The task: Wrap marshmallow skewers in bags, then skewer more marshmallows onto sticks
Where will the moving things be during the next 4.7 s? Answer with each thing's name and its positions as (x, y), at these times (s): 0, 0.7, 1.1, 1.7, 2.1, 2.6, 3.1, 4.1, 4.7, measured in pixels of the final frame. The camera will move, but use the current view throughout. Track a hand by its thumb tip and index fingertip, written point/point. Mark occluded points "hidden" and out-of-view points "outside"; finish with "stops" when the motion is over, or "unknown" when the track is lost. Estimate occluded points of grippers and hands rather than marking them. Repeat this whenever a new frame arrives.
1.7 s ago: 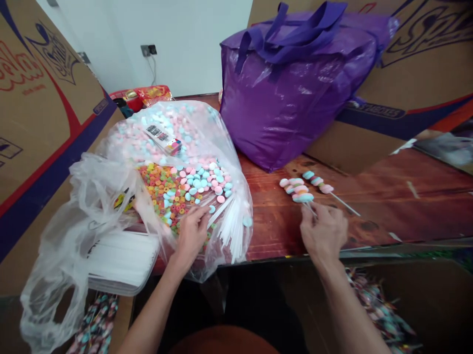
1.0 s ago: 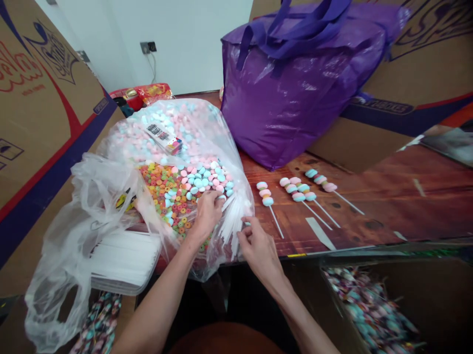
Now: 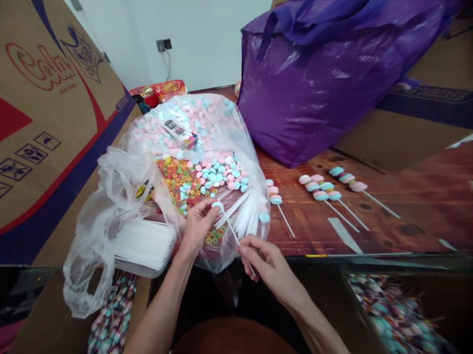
white skewer stick: (235, 237) (228, 238) (232, 249) (230, 234) (229, 233) (229, 233) (224, 233) stops
blue and pink marshmallow: (217, 206) (211, 207) (217, 218) (223, 222) (223, 221) (222, 222) (217, 220) stops
left hand: (221, 206)/(219, 201) (212, 208)/(211, 201) (215, 220)/(218, 213) (199, 205)/(206, 201) (197, 206)/(202, 204) (205, 215)/(210, 214) (206, 206)/(208, 201) (207, 211)/(209, 210) (211, 214)/(208, 212)
right hand: (238, 244)/(241, 257) (228, 239)/(219, 233) (225, 236)/(217, 233) (226, 229)/(225, 238) (226, 230)/(224, 238) (225, 231)/(224, 239) (226, 234)/(217, 229) (222, 237)/(221, 247) (222, 233)/(220, 242)

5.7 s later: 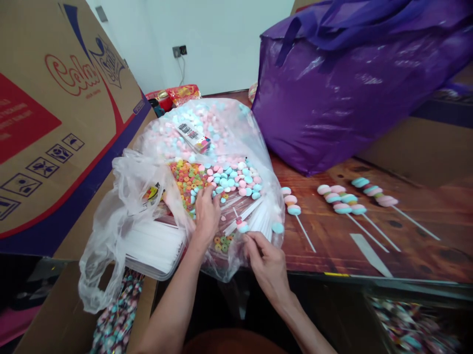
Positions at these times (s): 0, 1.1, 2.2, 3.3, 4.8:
white skewer stick: (246, 235) (245, 237) (245, 237) (235, 238) (235, 235)
blue and pink marshmallow: (242, 227) (240, 229) (241, 228) (231, 230) (231, 227)
left hand: (217, 197)/(219, 190) (210, 196)/(216, 192) (214, 213)/(224, 207) (216, 211)/(215, 205) (221, 219)/(227, 211)
right hand: (246, 237)/(242, 245) (244, 239)/(239, 244) (244, 239)/(239, 243) (238, 241)/(230, 238) (234, 235)/(232, 243)

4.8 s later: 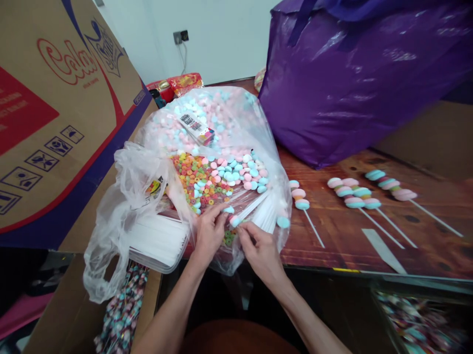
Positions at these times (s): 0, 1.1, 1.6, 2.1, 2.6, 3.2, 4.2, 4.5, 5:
white skewer stick: (240, 229) (255, 224) (254, 224) (250, 223) (247, 230) (248, 231) (247, 232) stops
blue and pink marshmallow: (236, 221) (252, 219) (251, 219) (247, 217) (243, 226) (244, 226) (243, 226) stops
blue and pink marshmallow: (229, 210) (247, 208) (245, 207) (237, 205) (233, 214) (234, 215) (233, 215) stops
left hand: (226, 213)/(232, 205) (223, 199)/(225, 192) (225, 191)/(228, 191) (232, 196)/(227, 191) (230, 208)/(224, 202) (224, 209)/(224, 203) (223, 210)/(226, 207) (222, 208)/(226, 206) (223, 209)/(222, 204)
right hand: (239, 229)/(237, 237) (258, 229)/(251, 232) (256, 229)/(250, 231) (254, 232)/(244, 225) (253, 240)/(244, 233) (256, 240)/(247, 235) (254, 238)/(247, 240) (252, 240)/(246, 242) (251, 238)/(246, 245)

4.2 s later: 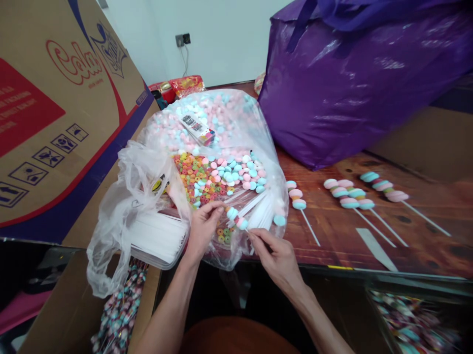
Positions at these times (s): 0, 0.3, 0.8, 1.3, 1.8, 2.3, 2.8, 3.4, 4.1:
blue and pink marshmallow: (232, 213) (229, 215) (229, 215) (233, 218) (239, 221) (244, 216) stops
left hand: (222, 208)/(226, 205) (222, 206)/(226, 204) (223, 206)/(222, 202) (232, 210)/(227, 205) (242, 213)/(238, 213) (219, 198)/(226, 197) (223, 194)/(228, 195) (225, 178)/(231, 171) (227, 183)/(233, 173)

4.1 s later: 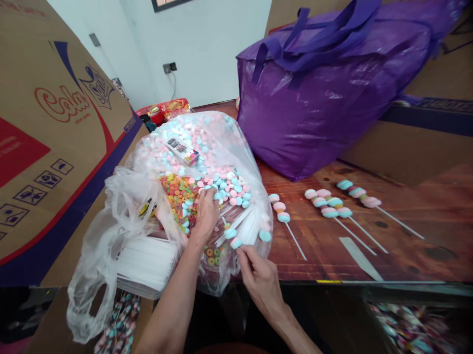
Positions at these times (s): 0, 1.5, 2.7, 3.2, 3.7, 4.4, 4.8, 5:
white skewer stick: (238, 246) (237, 247) (299, 218) stops
blue and pink marshmallow: (236, 243) (235, 244) (297, 215) stops
blue and pink marshmallow: (230, 233) (228, 235) (291, 205) stops
blue and pink marshmallow: hidden (222, 225) (286, 195) stops
left hand: (214, 201)/(219, 191) (216, 230)/(225, 219) (215, 230)/(219, 222) (212, 230)/(217, 222) (222, 222)/(228, 216) (211, 220)/(212, 234) (203, 235)/(209, 230) (214, 229)/(219, 224)
right hand: (242, 251)/(237, 257) (237, 251)/(237, 262) (301, 227)/(296, 222) (311, 222)/(306, 219) (257, 238)/(251, 233) (248, 236)/(249, 229) (254, 259)/(251, 251) (253, 262)/(248, 254)

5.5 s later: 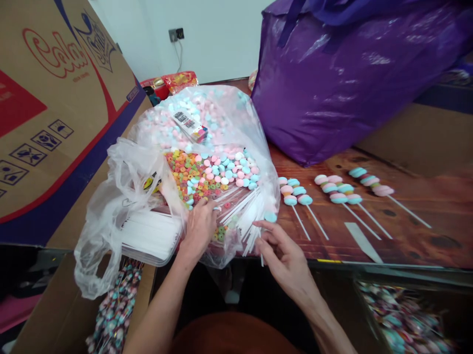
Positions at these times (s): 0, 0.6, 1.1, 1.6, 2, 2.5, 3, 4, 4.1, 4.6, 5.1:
white skewer stick: (261, 247) (274, 234) (282, 237) (281, 233) (280, 235) (280, 238) (253, 225) (245, 227) (244, 228) (244, 232) (261, 223)
blue and pink marshmallow: hidden hidden hidden hidden hidden (245, 183) (233, 193) (227, 205) (227, 206) (230, 211) (255, 213)
left hand: (214, 210)/(219, 211) (221, 202)/(228, 202) (241, 185)/(241, 185) (244, 184)/(245, 184) (247, 183)/(246, 183) (246, 183)/(249, 178) (234, 196)/(233, 186) (230, 209)/(228, 198) (230, 211)/(230, 201) (228, 217)/(235, 207) (243, 196)/(251, 198)
right hand: (257, 238)/(252, 226) (271, 228)/(267, 232) (275, 231)/(282, 238) (274, 232)/(277, 231) (272, 234)/(274, 232) (278, 222)/(270, 233) (255, 226)/(246, 226) (247, 229)/(237, 229) (246, 231)/(237, 231) (238, 223)/(236, 234) (258, 219)/(258, 231)

